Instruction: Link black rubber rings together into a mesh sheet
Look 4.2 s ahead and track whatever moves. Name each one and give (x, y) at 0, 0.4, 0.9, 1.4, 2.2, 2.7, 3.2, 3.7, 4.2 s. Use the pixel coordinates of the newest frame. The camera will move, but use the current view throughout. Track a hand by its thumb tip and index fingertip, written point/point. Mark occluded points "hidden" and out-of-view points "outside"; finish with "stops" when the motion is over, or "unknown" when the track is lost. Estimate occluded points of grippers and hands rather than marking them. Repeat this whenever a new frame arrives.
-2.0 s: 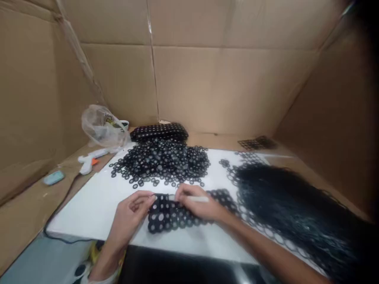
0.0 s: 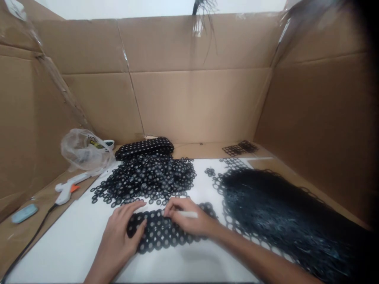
black rubber ring mesh sheet: (171, 230) (170, 228) (168, 222) (164, 222) (165, 218) (165, 218) (164, 217) (161, 217) (159, 218)
white pen-like craft tool: (180, 214) (189, 204) (189, 213) (197, 208) (194, 209) (195, 209) (206, 209) (201, 208) (207, 208)
left hand: (146, 218)/(147, 205) (166, 216)/(166, 211) (165, 205)/(164, 211) (162, 206)/(160, 213) (159, 203)/(157, 209) (174, 212)/(179, 200) (181, 213)/(180, 204) (176, 201)/(178, 203) (177, 200)/(177, 205)
right hand: (173, 212)/(164, 216) (179, 204)/(173, 209) (181, 210)/(174, 212) (186, 205)/(181, 210) (185, 205)/(179, 210) (184, 207)/(177, 209) (195, 204)/(189, 209) (191, 206)/(186, 208) (197, 206)/(191, 200)

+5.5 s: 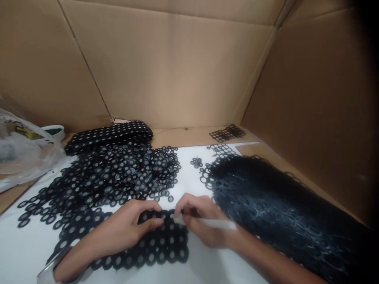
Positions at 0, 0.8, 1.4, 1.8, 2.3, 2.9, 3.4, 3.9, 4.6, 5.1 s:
black rubber ring mesh sheet: (121, 239) (120, 240) (120, 241) (120, 241) (123, 242) (121, 245) (127, 244) (127, 245) (125, 246) (124, 249)
white pen-like craft tool: (204, 222) (200, 221) (200, 223) (200, 223) (199, 222) (203, 218) (224, 219) (226, 210) (211, 211) (227, 208)
left hand: (162, 218)/(162, 219) (164, 212)/(166, 215) (164, 212)/(167, 216) (164, 213)/(166, 217) (165, 212)/(169, 209) (158, 214)/(167, 212) (175, 217)/(175, 219) (179, 216)/(180, 218) (178, 208)/(176, 212) (179, 208)/(180, 211)
right hand: (188, 219)/(177, 219) (185, 216)/(174, 215) (184, 218)/(173, 215) (185, 218)/(172, 216) (181, 216)/(172, 210) (188, 213)/(176, 210) (199, 215)/(190, 216) (199, 191)/(203, 216) (195, 189)/(197, 210) (208, 182)/(207, 210)

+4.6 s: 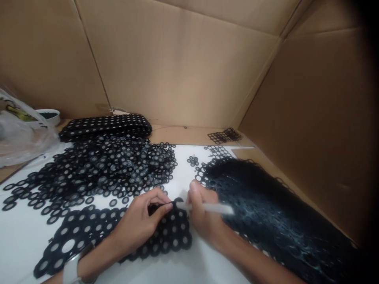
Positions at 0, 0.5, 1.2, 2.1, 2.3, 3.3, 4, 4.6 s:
black rubber ring mesh sheet: (117, 235) (116, 238) (115, 237) (114, 237) (115, 237) (111, 241) (111, 245) (151, 267)
white pen-like craft tool: (204, 207) (221, 205) (215, 201) (220, 203) (219, 206) (204, 216) (197, 200) (239, 252)
left hand: (172, 202)/(169, 207) (173, 203)/(174, 206) (176, 205)/(178, 200) (176, 206)/(174, 202) (175, 204)/(174, 202) (173, 204)/(173, 205) (163, 194)/(170, 185) (103, 240)/(110, 226)
right hand: (190, 185)/(191, 206) (204, 179)/(201, 206) (201, 177)/(199, 203) (205, 180)/(202, 207) (203, 181)/(200, 207) (189, 189)/(189, 210) (171, 218)/(181, 203) (211, 248)/(217, 244)

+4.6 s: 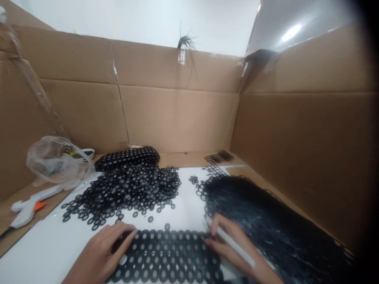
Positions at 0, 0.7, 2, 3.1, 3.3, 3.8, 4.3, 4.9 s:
black rubber ring mesh sheet: (168, 256) (163, 259) (165, 259) (160, 261) (159, 262) (160, 261) (157, 259) (156, 264)
white pen-like craft tool: (229, 241) (173, 237) (150, 240) (158, 244) (163, 237) (157, 246) (166, 232) (162, 248)
left hand: (133, 238)/(136, 231) (125, 245)/(126, 234) (122, 246)/(116, 250) (113, 249)/(111, 252) (111, 251)/(108, 250) (113, 250)/(113, 250) (112, 247)/(110, 246) (109, 251)/(108, 250)
right hand: (210, 240)/(214, 237) (155, 240)/(154, 243) (146, 244)/(144, 239) (153, 245)/(147, 248) (156, 238)/(153, 242) (152, 247)/(145, 252) (162, 228)/(161, 235) (154, 250)/(146, 264)

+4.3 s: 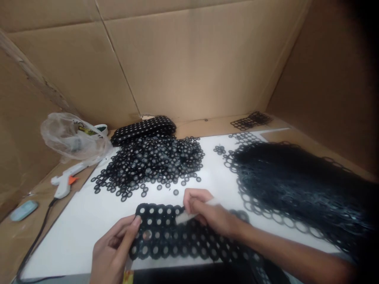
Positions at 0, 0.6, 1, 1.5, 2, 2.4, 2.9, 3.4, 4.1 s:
white pen-like craft tool: (196, 211) (193, 225) (194, 222) (195, 225) (219, 222) (209, 229) (211, 231) (216, 229) (215, 238)
left hand: (141, 222)/(139, 217) (138, 226)/(138, 220) (144, 224)/(137, 222) (173, 230)/(175, 203) (178, 231)/(173, 215) (175, 223)/(175, 215) (174, 223)/(174, 212) (174, 226)/(172, 213) (188, 234)/(185, 208)
right hand: (191, 206)/(191, 213) (185, 226)/(178, 241) (186, 224)/(179, 236) (186, 228)/(178, 241) (211, 221)/(203, 233) (201, 226)/(192, 239) (203, 231)/(190, 234) (205, 225)/(195, 230) (205, 233)/(193, 238)

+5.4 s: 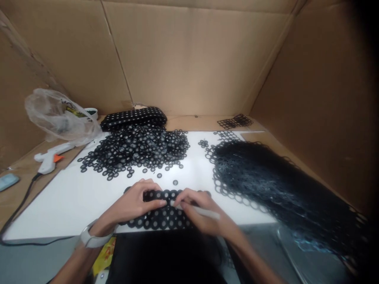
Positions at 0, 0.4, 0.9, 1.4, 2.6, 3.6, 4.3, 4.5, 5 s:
white pen-like craft tool: (195, 210) (205, 209) (204, 208) (213, 208) (223, 210) (218, 212) (228, 212) (230, 212) (225, 213)
left hand: (167, 201)/(163, 197) (166, 202)/(164, 197) (174, 203)/(169, 198) (173, 205)/(173, 197) (177, 211)/(183, 199) (185, 207)/(183, 201) (191, 210)/(190, 202) (195, 208)/(189, 200) (192, 206)/(189, 197)
right hand: (184, 204)/(175, 207) (191, 201)/(184, 203) (192, 201)/(184, 202) (198, 201)/(190, 200) (209, 206)/(198, 203) (208, 206)/(197, 204) (214, 205)/(205, 207) (215, 206)/(206, 206) (214, 209)/(204, 206)

